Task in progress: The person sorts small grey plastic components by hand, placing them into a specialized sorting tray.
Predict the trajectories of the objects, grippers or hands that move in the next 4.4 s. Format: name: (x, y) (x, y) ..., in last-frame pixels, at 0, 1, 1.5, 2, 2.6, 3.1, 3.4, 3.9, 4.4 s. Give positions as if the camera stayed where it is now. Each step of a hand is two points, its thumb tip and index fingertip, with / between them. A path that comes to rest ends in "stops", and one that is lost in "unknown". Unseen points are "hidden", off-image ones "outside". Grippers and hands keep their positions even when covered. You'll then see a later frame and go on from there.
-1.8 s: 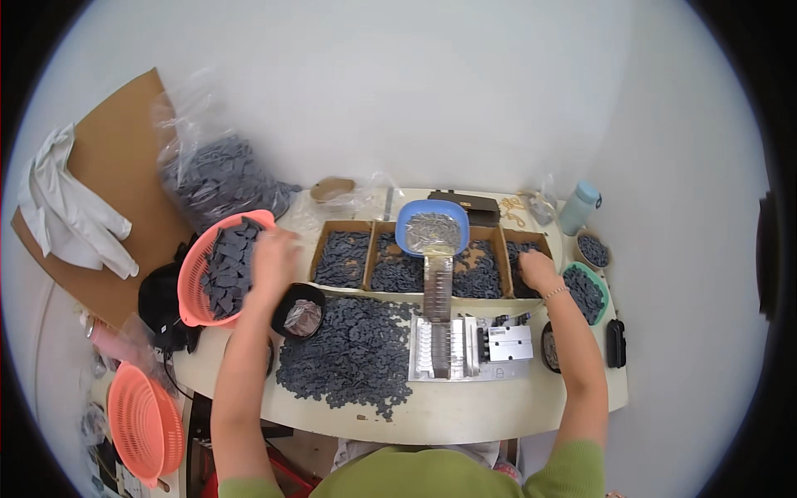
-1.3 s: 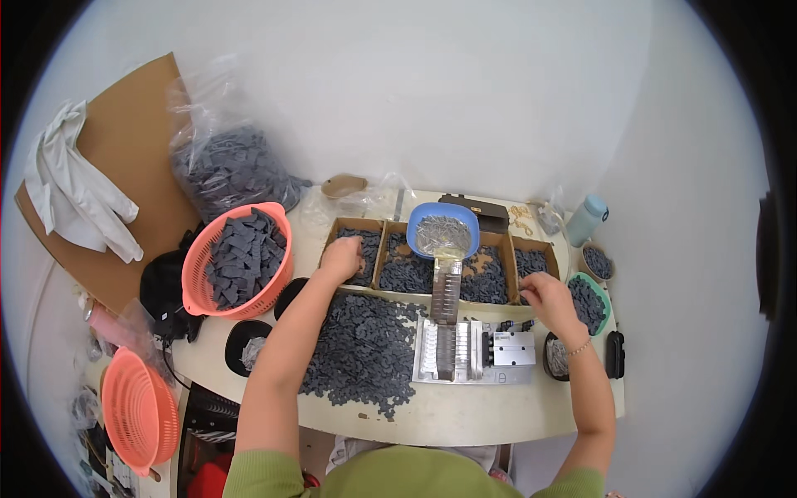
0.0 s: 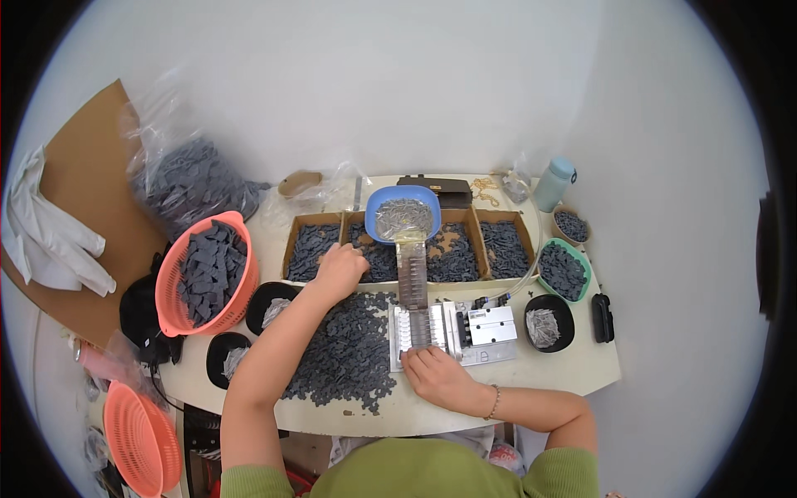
left hand: (357, 271)/(357, 274) (404, 366)/(401, 355) (367, 328)/(367, 328) (378, 342)/(382, 337) (383, 331)/(383, 327) (386, 334)/(387, 329) (400, 343)/(405, 334) (385, 348)/(391, 339) (384, 316)/(388, 311)
right hand: (420, 371)/(410, 357) (428, 317)/(418, 312) (417, 365)/(408, 352) (381, 306)/(379, 303) (406, 348)/(412, 339) (420, 354)/(408, 344) (432, 335)/(425, 326) (419, 354)/(409, 342) (426, 331)/(411, 326)

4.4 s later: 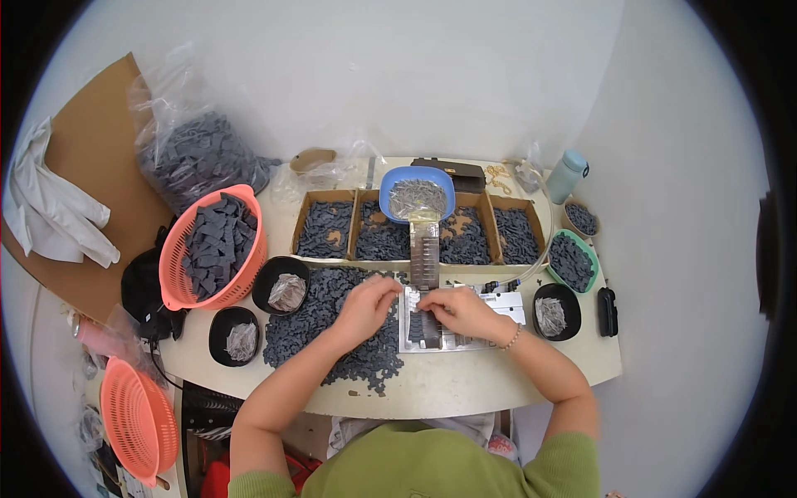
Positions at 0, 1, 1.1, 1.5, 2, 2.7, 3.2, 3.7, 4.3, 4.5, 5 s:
left hand: (393, 296)/(398, 291) (369, 287)/(370, 283) (368, 285)/(370, 281) (390, 298)/(393, 292) (411, 298)/(406, 297) (399, 321)/(401, 308) (240, 339)/(237, 331) (225, 337)/(221, 336) (422, 338)/(419, 336) (421, 337)/(419, 333) (271, 332)/(266, 330)
right hand: (434, 313)/(420, 307) (391, 285)/(393, 282) (392, 284)/(392, 281) (422, 306)/(414, 299) (416, 343)/(416, 312) (562, 258)/(565, 254) (425, 302)/(425, 299) (506, 293)/(501, 284) (555, 315)/(558, 313) (547, 306)/(550, 304) (435, 336)/(433, 330)

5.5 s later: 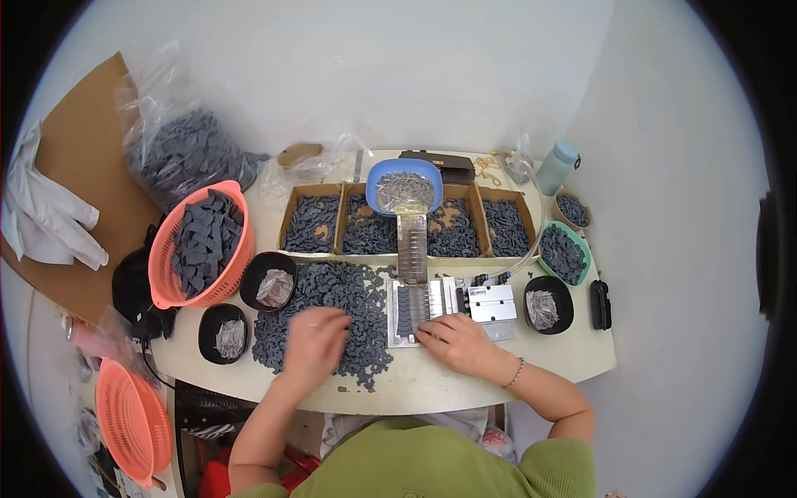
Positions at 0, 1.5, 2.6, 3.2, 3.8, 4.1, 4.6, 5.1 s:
left hand: (342, 336)/(347, 323) (309, 289)/(306, 268) (269, 279)/(268, 278) (404, 328)/(415, 319) (408, 330)/(405, 300) (410, 323)/(408, 289) (422, 346)/(412, 309) (412, 336)/(401, 298)
right hand: (435, 345)/(421, 333) (423, 355)/(421, 330) (430, 196)/(434, 196) (429, 216)/(431, 213) (421, 303)/(415, 293) (433, 309)/(423, 292) (433, 312)/(423, 289) (435, 327)/(421, 303)

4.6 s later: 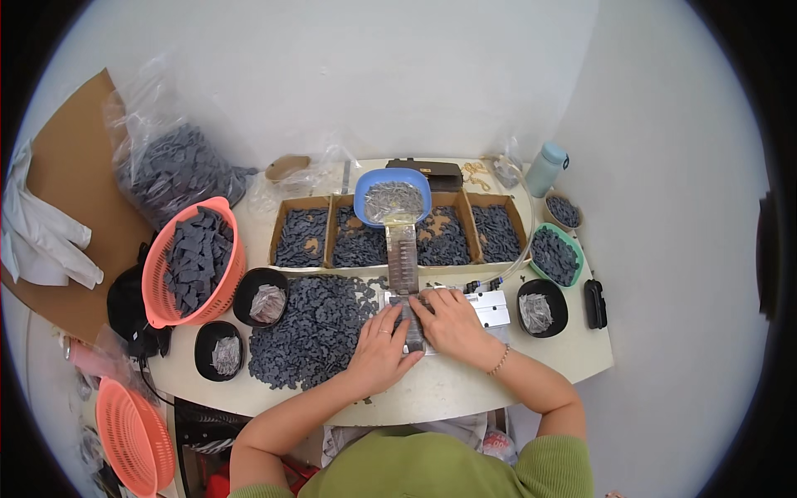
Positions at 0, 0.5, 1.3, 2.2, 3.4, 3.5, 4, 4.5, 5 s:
hinged ribbed metal jig lid: (402, 258) (402, 258) (402, 258) (402, 258) (402, 258) (402, 258) (405, 257) (406, 317) (407, 317)
left hand: (418, 356)/(406, 319) (407, 346)/(394, 308) (409, 338)/(407, 308) (416, 360)/(404, 325) (408, 353)/(399, 315) (408, 354)/(399, 316) (406, 361)/(400, 324) (370, 340)/(361, 308) (371, 356)/(371, 329)
right hand: (428, 321)/(417, 299) (430, 336)/(415, 313) (444, 312)/(433, 309) (436, 321)/(433, 318) (417, 302)/(413, 298) (420, 314)/(414, 312) (426, 249)/(423, 230) (423, 372)/(408, 357) (413, 375)/(399, 362)

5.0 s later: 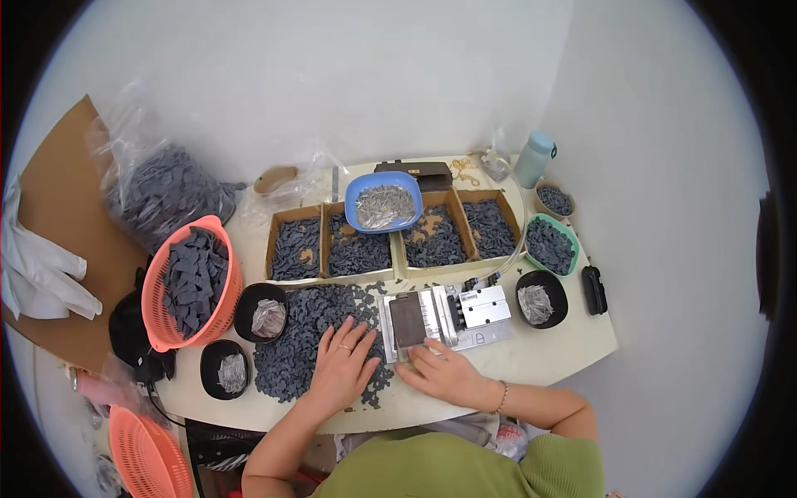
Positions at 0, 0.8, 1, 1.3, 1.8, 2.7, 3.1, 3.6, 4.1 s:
hinged ribbed metal jig lid: (407, 320) (398, 264) stops
assembled grey plastic link strip: hidden (409, 329) (328, 283) (194, 262) hidden hidden hidden hidden hidden
left hand: (375, 362)/(372, 335) (393, 338)/(392, 335) (299, 272)/(297, 270) (171, 248)/(168, 248) (314, 277)/(315, 262) (331, 250)/(327, 245) (398, 367)/(404, 355) (360, 326)/(365, 321) (344, 244)/(343, 240)
right hand: (418, 376)/(403, 365) (486, 222)/(481, 220) (507, 234)/(505, 238) (498, 238)/(493, 236) (495, 259)/(497, 239) (458, 281)/(448, 270) (421, 341)/(411, 329) (407, 361)/(405, 347) (429, 300)/(423, 292)

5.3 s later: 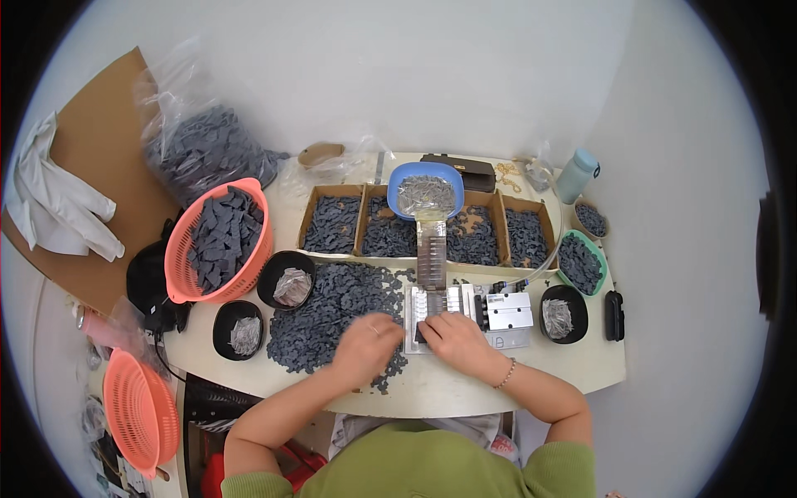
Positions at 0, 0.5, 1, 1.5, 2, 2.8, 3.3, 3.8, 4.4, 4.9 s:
left hand: (394, 344)/(403, 333) (370, 310)/(371, 311) (423, 324)/(420, 318) (422, 333)/(419, 324) (422, 333)/(417, 323) (408, 333)/(414, 319) (368, 306)/(368, 296) (386, 315)/(392, 306) (411, 324)/(413, 312) (392, 289)/(394, 284)
right hand: (434, 339)/(426, 327) (394, 319)/(383, 313) (438, 314)/(435, 307) (432, 314)/(429, 307) (431, 312)/(428, 307) (432, 317)/(425, 310) (403, 307)/(402, 297) (428, 309)/(424, 303) (495, 298)/(487, 283) (568, 274)/(570, 265)

